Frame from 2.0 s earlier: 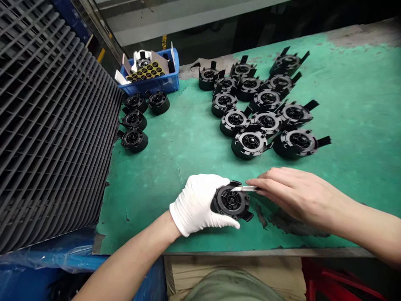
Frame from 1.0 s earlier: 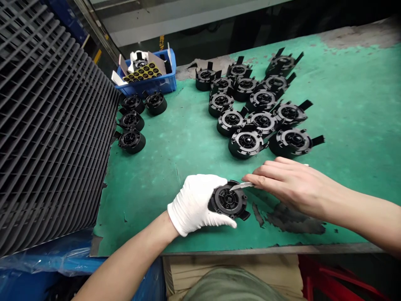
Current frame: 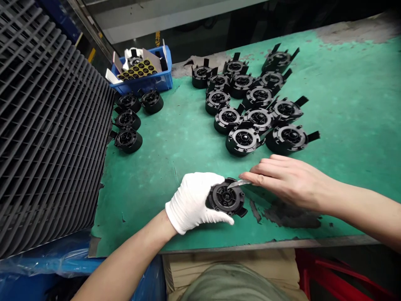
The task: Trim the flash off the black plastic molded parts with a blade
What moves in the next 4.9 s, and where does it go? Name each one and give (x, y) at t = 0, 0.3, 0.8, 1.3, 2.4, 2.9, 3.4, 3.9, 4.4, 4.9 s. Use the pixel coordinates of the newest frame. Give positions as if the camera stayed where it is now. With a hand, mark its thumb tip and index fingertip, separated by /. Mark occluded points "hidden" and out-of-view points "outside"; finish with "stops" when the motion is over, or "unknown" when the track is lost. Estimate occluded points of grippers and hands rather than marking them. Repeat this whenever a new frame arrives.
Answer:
metal trimming knife: (243, 182) (243, 184) (241, 184) (240, 183) (242, 187) (242, 189) (243, 191) (237, 184) (243, 185) (240, 185)
right hand: (261, 175)/(236, 176) (259, 179)/(235, 176) (258, 176)/(235, 176) (262, 176)/(232, 176) (276, 191)/(245, 183) (279, 197)/(247, 184) (281, 202)/(249, 186) (265, 173)/(239, 177) (274, 187)/(243, 180) (272, 179)/(242, 180)

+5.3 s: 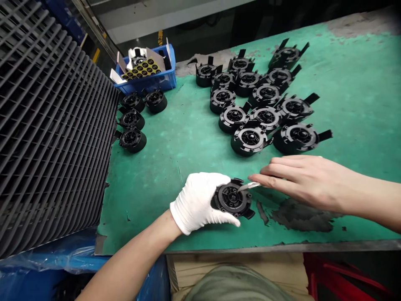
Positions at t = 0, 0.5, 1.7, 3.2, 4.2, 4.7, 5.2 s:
black round plastic molded part: (233, 199) (233, 199) (233, 199) (226, 190) stops
metal trimming knife: (253, 185) (255, 192) (248, 186) (247, 190) (248, 192) stops
left hand: (252, 236)/(234, 187) (253, 234)/(233, 191) (241, 233)/(224, 170) (241, 216)/(226, 173) (241, 216)/(230, 177) stops
right hand: (281, 175)/(249, 177) (283, 194)/(256, 189) (272, 182)/(249, 181) (257, 194)/(249, 190) unknown

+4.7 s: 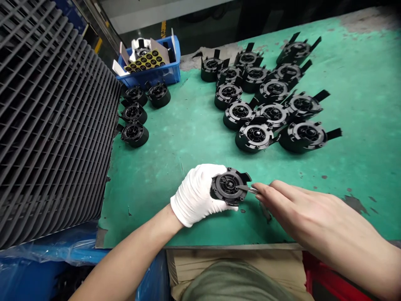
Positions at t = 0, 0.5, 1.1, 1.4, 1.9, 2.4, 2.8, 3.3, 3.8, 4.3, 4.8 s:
left hand: (244, 214)/(231, 173) (245, 214)/(233, 174) (245, 215)/(229, 172) (245, 217)/(230, 174) (248, 217)/(233, 174) (244, 216)/(231, 173) (247, 215)/(228, 166) (250, 211)/(230, 165) (246, 214)/(227, 163) (248, 214)/(230, 162) (249, 211)/(231, 158)
right hand: (269, 201)/(259, 199) (281, 204)/(254, 194) (291, 209)/(254, 193) (291, 207)/(257, 192) (281, 190)/(257, 191) (271, 182)/(260, 189) (288, 202)/(259, 190) (275, 191)/(258, 195) (274, 187)/(263, 196) (273, 188)/(261, 193) (271, 199)/(258, 186)

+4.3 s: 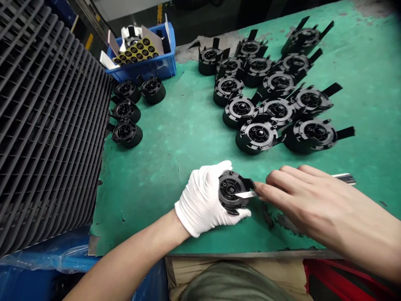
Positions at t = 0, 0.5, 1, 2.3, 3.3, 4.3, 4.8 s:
black round plastic molded part: (233, 191) (233, 191) (234, 191) (233, 190) (234, 201) stops
metal trimming knife: (252, 194) (258, 201) (253, 199) (254, 201) (258, 190) (252, 186) (256, 191)
left hand: (248, 218)/(229, 164) (249, 216)/(230, 159) (246, 213)/(232, 163) (249, 213)/(230, 167) (242, 237)/(241, 175) (247, 231)/(240, 192) (247, 232)/(238, 192)
right hand: (276, 192)/(263, 198) (275, 207)/(260, 191) (273, 203)/(261, 198) (283, 210)/(260, 200) (272, 192)/(255, 185) (273, 179)/(251, 184) (279, 181)/(250, 187)

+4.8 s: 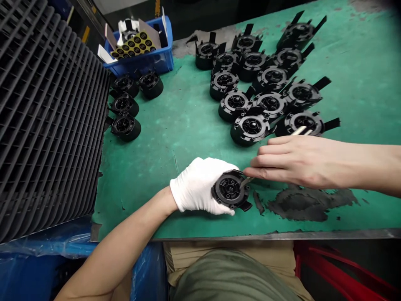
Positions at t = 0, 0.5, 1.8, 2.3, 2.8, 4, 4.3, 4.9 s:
metal trimming knife: (249, 179) (249, 179) (249, 179) (251, 182) (251, 183) (252, 192) (252, 189) (260, 191)
left hand: (239, 217)/(233, 181) (240, 218)/(238, 176) (241, 219)/(238, 177) (238, 216)/(239, 177) (237, 215)/(238, 176) (241, 219)/(235, 177) (242, 217)/(235, 178) (234, 212)/(238, 165)
right hand: (269, 168)/(243, 175) (277, 176)/(248, 172) (279, 181)/(246, 171) (282, 181)/(248, 179) (279, 181)/(250, 180) (287, 198)/(257, 190) (283, 196)/(258, 188) (274, 203)/(261, 194)

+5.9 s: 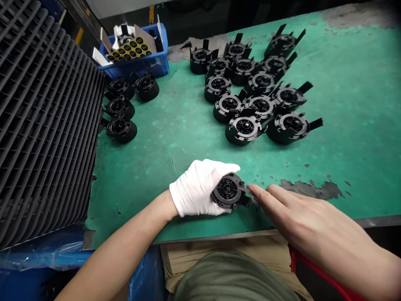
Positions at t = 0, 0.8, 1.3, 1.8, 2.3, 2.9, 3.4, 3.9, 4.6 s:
black round plastic molded part: (229, 191) (229, 192) (228, 190) (229, 180) stops
metal trimming knife: (249, 192) (250, 195) (249, 195) (258, 183) (247, 184) (246, 183) (246, 182) (246, 180) (269, 182)
left hand: (231, 207)/(238, 169) (232, 206)/(238, 168) (233, 209)/(235, 170) (242, 206)/(230, 166) (241, 205)/(224, 173) (240, 194)/(225, 169) (237, 196)/(221, 173) (238, 195)/(224, 173) (243, 205)/(228, 152)
right hand: (285, 207)/(248, 187) (293, 209)/(250, 189) (271, 193)/(246, 187) (280, 196)/(253, 176) (280, 197)/(250, 179) (277, 196)/(251, 184) (277, 193)/(251, 185) (274, 190)/(247, 182) (284, 188)/(263, 180)

